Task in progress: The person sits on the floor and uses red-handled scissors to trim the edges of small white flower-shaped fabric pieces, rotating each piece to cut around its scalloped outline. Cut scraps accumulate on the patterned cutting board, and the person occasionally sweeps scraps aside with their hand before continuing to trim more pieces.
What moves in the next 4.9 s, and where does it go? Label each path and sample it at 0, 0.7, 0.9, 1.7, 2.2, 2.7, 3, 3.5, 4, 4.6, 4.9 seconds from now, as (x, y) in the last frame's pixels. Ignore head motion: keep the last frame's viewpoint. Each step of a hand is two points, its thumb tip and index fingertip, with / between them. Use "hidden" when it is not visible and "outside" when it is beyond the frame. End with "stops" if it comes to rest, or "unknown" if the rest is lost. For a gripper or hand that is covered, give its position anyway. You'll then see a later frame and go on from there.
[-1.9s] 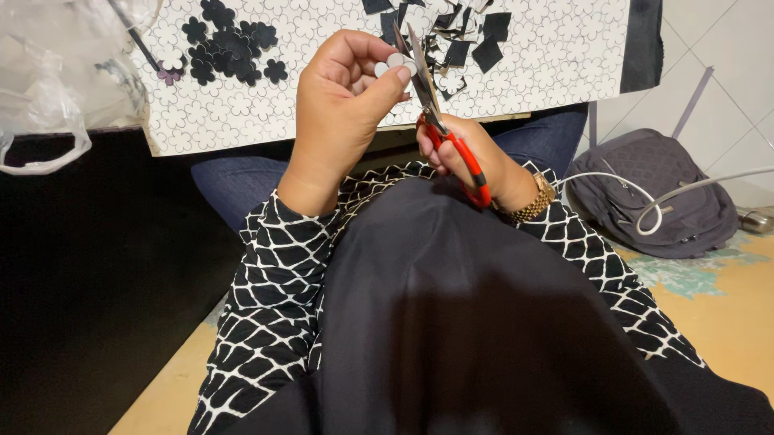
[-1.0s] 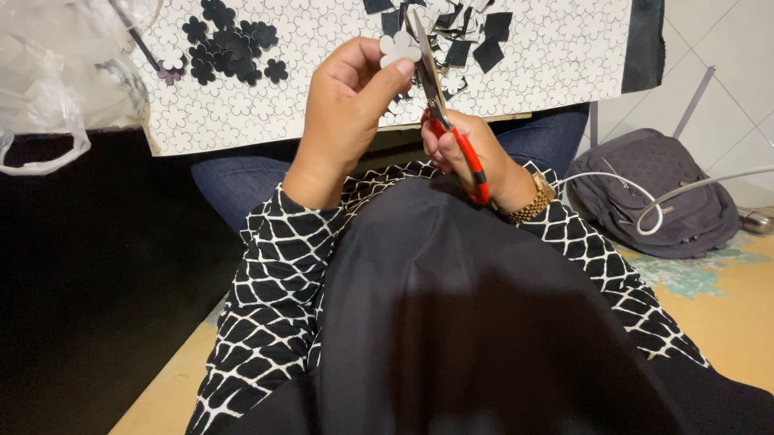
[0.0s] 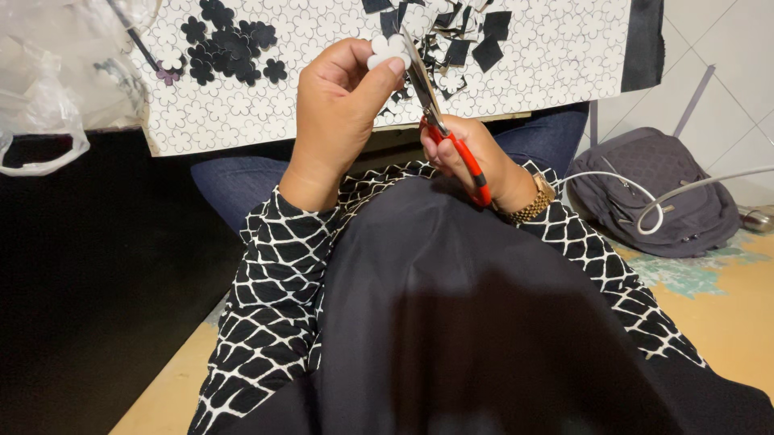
red-handled scissors: (437, 121) (434, 130) (429, 131) (422, 136) (421, 139) (425, 138) (426, 141) (426, 143) (422, 146) stops
small white flower-shaped fabric piece: (388, 53) (400, 64) (397, 67) (389, 78) (384, 80) (384, 72) (389, 81) (385, 86) (389, 94) (386, 95) (393, 102)
left hand: (397, 64)/(396, 66) (399, 76)/(394, 67) (397, 77)/(392, 68) (390, 89)/(383, 80) (387, 90)/(379, 84) (389, 84)/(376, 66) (394, 95)/(371, 69) (387, 95)/(360, 69) (388, 101)/(361, 72) (385, 101)/(359, 80) (393, 107)/(368, 85)
right hand: (446, 146)/(432, 157) (443, 153)/(424, 158) (437, 155)/(415, 156) (429, 159)/(413, 163) (432, 164)/(418, 170) (436, 163)/(423, 170) (437, 165)/(422, 169) (436, 166)/(427, 176) (433, 170)/(420, 174) (429, 170)/(418, 176) (429, 172)/(411, 171)

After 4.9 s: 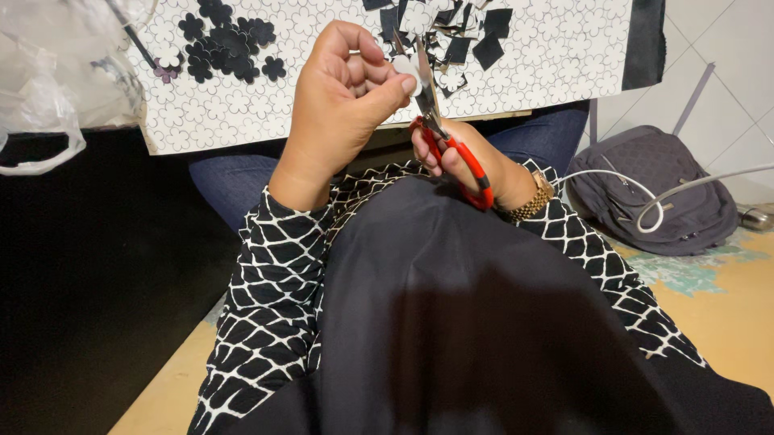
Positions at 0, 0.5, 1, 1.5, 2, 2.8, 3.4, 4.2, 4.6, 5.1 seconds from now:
red-handled scissors: (435, 128) (439, 124) (440, 120) (442, 116) (442, 113) (441, 112) (439, 111) (496, 89) (498, 84) (504, 78)
small white flower-shaped fabric piece: (406, 75) (412, 79) (416, 75) (421, 73) (425, 71) (417, 65) (404, 61) (260, 49) hidden hidden
left hand: (406, 81)/(377, 55) (418, 90)/(402, 74) (418, 80)/(406, 71) (419, 75)/(408, 74) (422, 76)/(410, 80) (410, 68)/(402, 67) (399, 59)/(391, 60) (263, 53)/(261, 50) (274, 62)/(256, 43) (264, 36)/outside
right hand: (449, 155)/(424, 158) (452, 152)/(416, 146) (458, 149)/(417, 147) (460, 147)/(420, 146) (452, 139)/(418, 134) (454, 139)/(434, 147) (446, 132)/(440, 150) (494, 104)/(478, 120) (500, 97)/(479, 116) (506, 84)/(480, 111)

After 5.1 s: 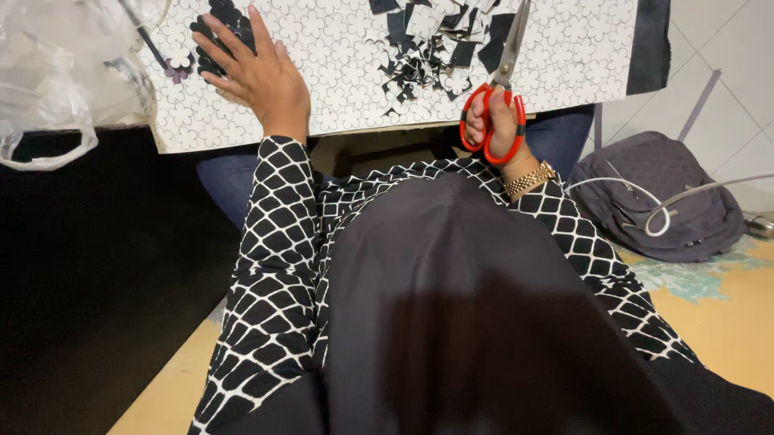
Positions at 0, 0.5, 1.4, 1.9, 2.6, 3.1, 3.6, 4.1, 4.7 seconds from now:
red-handled scissors: (501, 80) (499, 79) (497, 79) (496, 78) (541, 4) (523, 15) (460, 91) stops
white fabric square with flower outline: hidden hidden hidden (416, 25) (444, 19) (406, 51) (407, 17) (428, 34) (433, 35)
pile of black and white fabric scraps: (426, 63) (437, 56) (463, 32) (453, 3) stops
left hand: (276, 39)/outside (430, 106)/(439, 62) (448, 79)/(443, 48) (418, 33)/(418, 24) (427, 40)/(429, 30) (400, 50)/(394, 41) (409, 30)/(395, 23) (434, 46)/(417, 46) (437, 47)/(421, 47)
right hand: (503, 85)/(479, 111) (500, 83)/(475, 109) (497, 85)/(474, 112) (486, 86)/(472, 110) (473, 24)/(496, 16) (439, 66)/(465, 49) (435, 133)/(430, 111) (455, 136)/(430, 116) (465, 138)/(432, 117)

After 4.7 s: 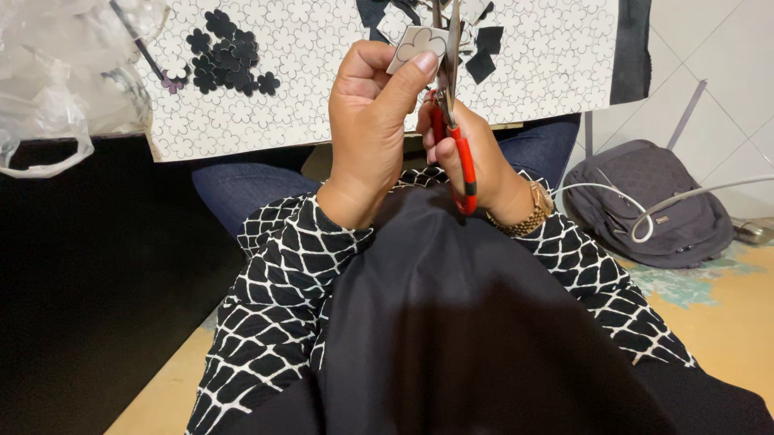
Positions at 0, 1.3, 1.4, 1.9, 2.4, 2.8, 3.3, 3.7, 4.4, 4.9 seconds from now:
red-handled scissors: (446, 106) (444, 110) (444, 108) (443, 109) (442, 111) (443, 107) (441, 116) (442, 115) (439, 122) (437, 126)
white fabric square with flower outline: (418, 51) (407, 45) (406, 44) (403, 44) (395, 41) (404, 29) (407, 38) (406, 38) (403, 40) (400, 41)
left hand: (422, 62)/(408, 62) (411, 58)/(398, 54) (411, 56)/(398, 52) (408, 57)/(396, 51) (402, 54)/(388, 43) (409, 50)/(414, 61) (412, 58)/(414, 65) (411, 59)/(414, 66) (399, 56)/(404, 59) (393, 55)/(399, 59)
right hand: (449, 147)/(420, 127) (449, 142)/(424, 135) (448, 144)/(426, 138) (446, 142)/(433, 146) (443, 141)/(435, 149) (447, 137)/(434, 147) (448, 145)/(426, 148) (448, 145)/(431, 150) (446, 148)/(431, 155) (443, 151)/(431, 159)

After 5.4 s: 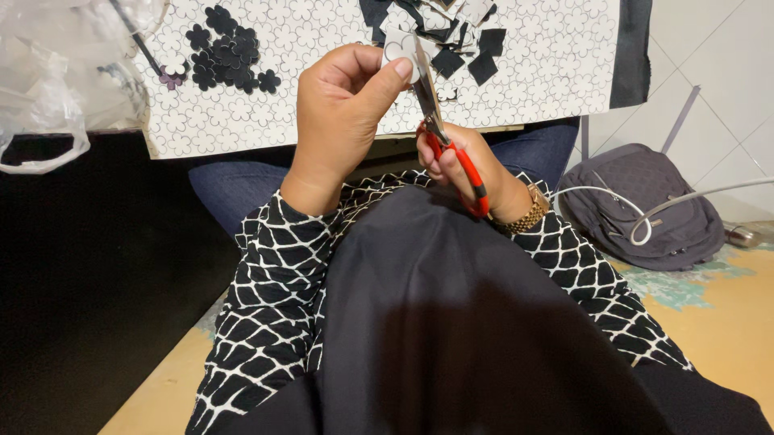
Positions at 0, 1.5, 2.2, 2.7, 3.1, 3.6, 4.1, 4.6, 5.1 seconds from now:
red-handled scissors: (435, 130) (437, 134) (445, 128) (444, 128) (447, 123) (448, 119) (446, 121) stops
white fabric square with flower outline: (403, 56) (409, 71) (420, 81) (426, 86) (436, 82) (438, 77) (429, 77) (419, 81) (410, 77)
left hand: (402, 67)/(401, 73) (408, 79)/(407, 82) (421, 85)/(415, 75) (423, 84)/(419, 86) (431, 88)/(424, 93) (434, 81)/(426, 87) (424, 80)/(422, 79) (418, 80)/(414, 82) (405, 76)/(399, 82)
right hand: (449, 156)/(428, 161) (448, 160)/(419, 156) (466, 155)/(422, 154) (462, 155)/(420, 154) (459, 153)/(424, 149) (456, 149)/(422, 140) (453, 148)/(430, 151) (449, 153)/(431, 153) (448, 152)/(434, 156)

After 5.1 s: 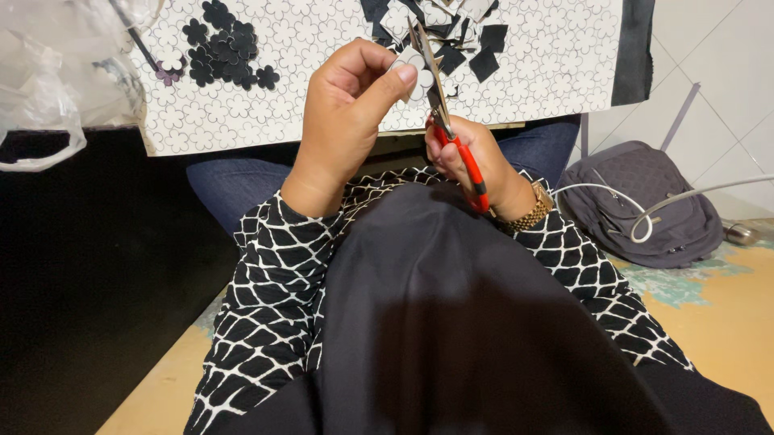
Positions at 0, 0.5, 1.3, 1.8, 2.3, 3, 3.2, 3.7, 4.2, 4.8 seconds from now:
white fabric square with flower outline: (411, 73) (408, 72) (392, 67) (386, 66) (386, 72) (394, 52) (400, 60) (400, 59) (403, 64) (396, 58)
left hand: (405, 72)/(400, 78) (404, 71)/(399, 78) (395, 64)/(392, 69) (390, 59)/(388, 62) (391, 66)/(391, 71) (402, 63)/(408, 59) (407, 70)/(412, 69) (408, 70)/(411, 69) (411, 73)/(414, 73) (405, 71)/(408, 69)

